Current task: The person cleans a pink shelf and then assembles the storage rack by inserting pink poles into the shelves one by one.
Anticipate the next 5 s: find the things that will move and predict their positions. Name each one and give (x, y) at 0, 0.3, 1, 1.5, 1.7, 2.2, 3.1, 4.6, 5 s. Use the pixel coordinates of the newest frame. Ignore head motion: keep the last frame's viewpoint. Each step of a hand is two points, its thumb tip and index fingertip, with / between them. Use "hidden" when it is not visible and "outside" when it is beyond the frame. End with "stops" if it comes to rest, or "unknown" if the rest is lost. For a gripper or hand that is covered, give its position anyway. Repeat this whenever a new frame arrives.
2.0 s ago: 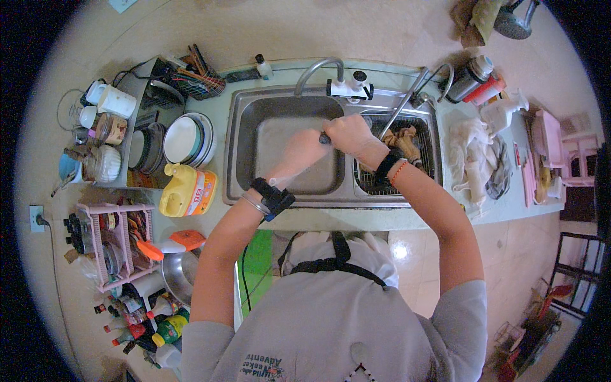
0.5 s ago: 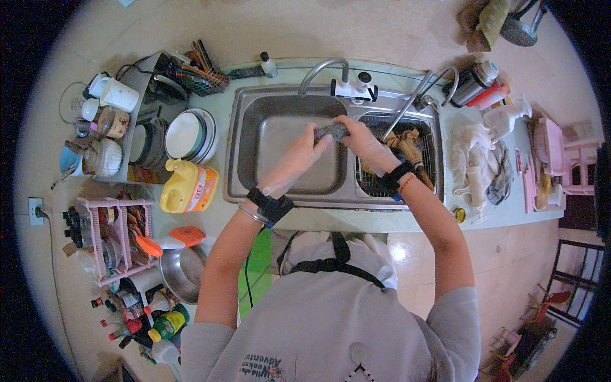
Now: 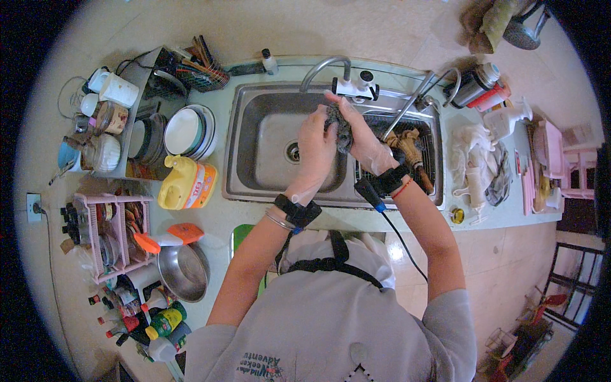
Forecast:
dark grey cleaning cloth: (338, 126) (339, 121) (370, 98) (397, 103) (402, 104) (399, 104) (402, 143) (493, 243) (508, 272)
left hand: (333, 123)/(326, 108) (343, 134)/(330, 108) (325, 140)/(322, 127) (257, 157)/(253, 149) (260, 157)/(257, 149) (258, 157)/(255, 160) (322, 171)/(317, 172) (491, 253)/(498, 234) (502, 278)/(517, 268)
right hand: (342, 101)/(326, 95) (347, 95)/(330, 92) (353, 94)/(357, 90) (383, 96)/(386, 103) (388, 99)/(387, 105) (384, 102)/(384, 106) (392, 140)/(390, 141) (457, 305)/(462, 304) (510, 277)/(506, 273)

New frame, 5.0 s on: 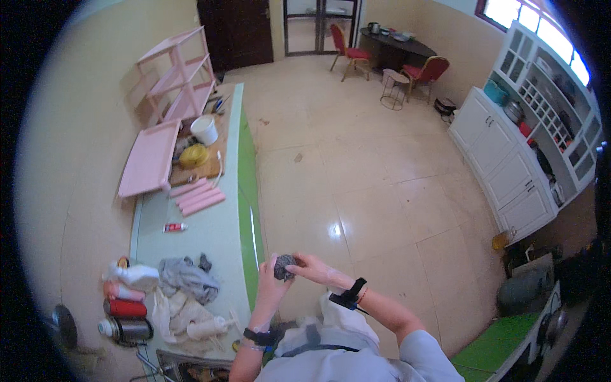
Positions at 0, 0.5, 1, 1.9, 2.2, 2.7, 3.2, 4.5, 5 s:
dark grey cleaning cloth: (284, 267) (319, 190) (317, 164) (266, 128) (258, 113) (252, 100) (247, 104) (228, 115) (200, 133)
left hand: (293, 276)/(275, 253) (326, 199)/(318, 197) (282, 169)/(281, 173) (266, 130)/(264, 133) (256, 111)/(253, 115) (245, 100)/(244, 104) (228, 103)/(234, 107) (230, 118)/(222, 118) (174, 164)/(165, 176)
right hand: (289, 265)/(288, 259) (328, 203)/(326, 202) (344, 155)/(342, 159) (271, 121)/(270, 121) (262, 104)/(261, 107) (260, 94)/(261, 98) (257, 97)/(254, 104) (233, 106)/(224, 106) (201, 130)/(196, 134)

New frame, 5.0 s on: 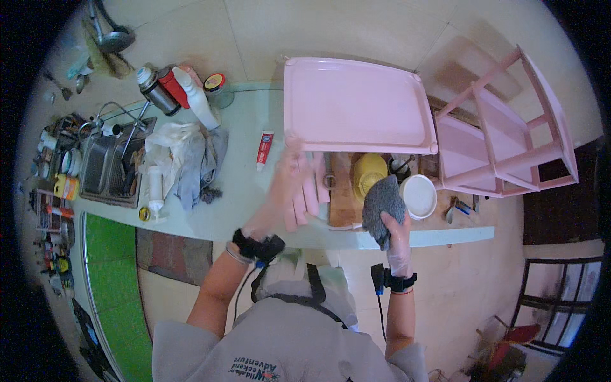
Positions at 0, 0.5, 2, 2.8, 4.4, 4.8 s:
dark grey cleaning cloth: (383, 208) (361, 172) (296, 305) (270, 359) (348, 328) (277, 354)
pink plastic shelf tray: (358, 107) (357, 109) (297, 257) (269, 336) (256, 347) (249, 347)
left hand: (318, 165)/(307, 144) (305, 117)/(304, 114) (238, 279)/(227, 257) (212, 338)/(205, 320) (212, 356)/(206, 345) (212, 357)/(207, 346)
right hand: (384, 212)/(386, 198) (374, 158)/(369, 155) (298, 313)/(287, 297) (278, 359)/(273, 356) (346, 331)/(358, 319) (285, 355)/(275, 349)

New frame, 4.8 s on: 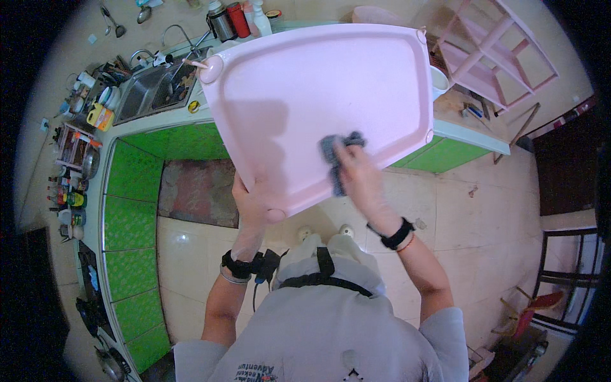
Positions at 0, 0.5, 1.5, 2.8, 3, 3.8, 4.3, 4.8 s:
dark grey cleaning cloth: (339, 158) (282, 156) (313, 136) (419, 72) (410, 108) (314, 143) (265, 158) (269, 86)
pink plastic shelf tray: (320, 110) (329, 119) (327, 105) (324, 114) (310, 98) (329, 105) (330, 101) (348, 128)
left hand: (260, 166)/(256, 159) (278, 171)/(270, 160) (261, 171)/(252, 151) (258, 178)/(249, 164) (247, 171)/(237, 158) (273, 166)/(267, 151) (280, 168)/(272, 149) (287, 183)/(283, 169)
right hand: (347, 166)/(340, 140) (291, 163)/(276, 144) (309, 160)/(292, 140) (423, 83)/(420, 66) (413, 119)/(407, 105) (325, 150)/(306, 126) (292, 167)/(260, 153) (296, 87)/(265, 61)

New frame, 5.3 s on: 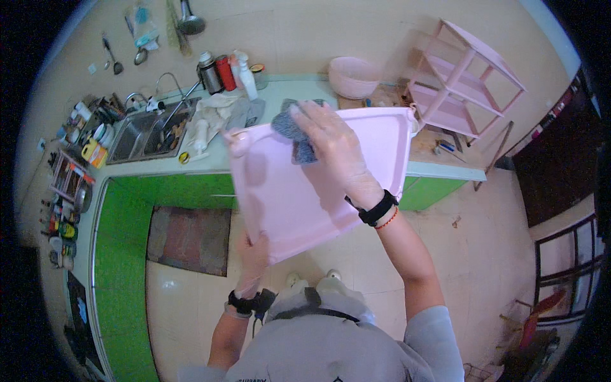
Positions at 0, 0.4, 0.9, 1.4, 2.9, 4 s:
dark grey cleaning cloth: (298, 129) (413, 102) (403, 111) (379, 126) (366, 186) (346, 101)
pink plastic shelf tray: (320, 177) (300, 169) (291, 152) (270, 133) (263, 156) (207, 156)
left hand: (263, 232)/(259, 222) (242, 236)/(235, 225) (232, 233)/(222, 220) (234, 207)/(224, 198) (225, 214)/(215, 201) (202, 215)/(197, 218)
right hand: (318, 134)/(301, 108) (422, 100)/(422, 84) (403, 100)/(405, 90) (386, 139)/(385, 120) (373, 175)/(373, 161) (339, 104)/(339, 95)

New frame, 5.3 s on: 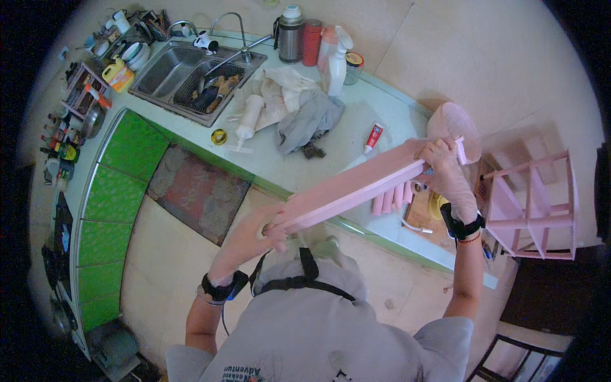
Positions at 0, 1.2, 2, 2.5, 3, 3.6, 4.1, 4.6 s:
pink plastic shelf tray: (363, 186) (372, 115) (362, 116) (371, 118) stops
pink plastic pole: (378, 202) (380, 184) (424, 166) (399, 185) (401, 192) (403, 195) (395, 191) (386, 194)
left hand: (282, 229)/(280, 202) (334, 133)/(330, 135) (327, 128)/(324, 126) (350, 141)/(344, 139) (356, 138)/(350, 136) (358, 138)/(353, 139) (349, 133)/(344, 130) (345, 135)/(339, 132)
right hand: (421, 171)/(419, 157) (374, 181)/(378, 177) (420, 167)/(421, 153) (380, 188)/(384, 163) (374, 195)/(380, 167) (374, 189)/(371, 160) (442, 191)/(463, 176) (386, 181)/(389, 177)

